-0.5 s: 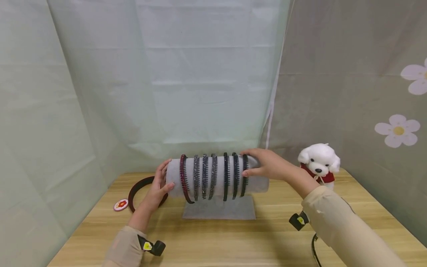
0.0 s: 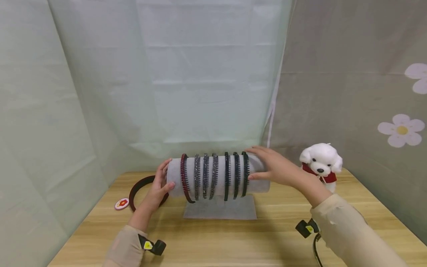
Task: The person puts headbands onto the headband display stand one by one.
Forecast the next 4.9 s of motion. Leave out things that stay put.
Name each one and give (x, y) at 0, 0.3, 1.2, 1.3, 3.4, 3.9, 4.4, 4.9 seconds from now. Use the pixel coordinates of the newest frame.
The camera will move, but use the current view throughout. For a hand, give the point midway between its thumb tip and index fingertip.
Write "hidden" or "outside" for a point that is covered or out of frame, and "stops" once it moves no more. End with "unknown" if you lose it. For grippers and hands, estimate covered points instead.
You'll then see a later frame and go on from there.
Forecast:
black toothed headband: (316, 246) (316, 246) (316, 246) (316, 246) hidden hidden hidden (336, 207)
right hand: (240, 164) (246, 166) (285, 188) (291, 192) unknown

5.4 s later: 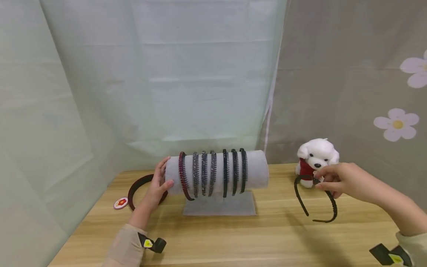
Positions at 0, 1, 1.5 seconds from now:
black toothed headband: (314, 180) (278, 150) (265, 153)
right hand: (308, 185) (274, 157) (259, 156)

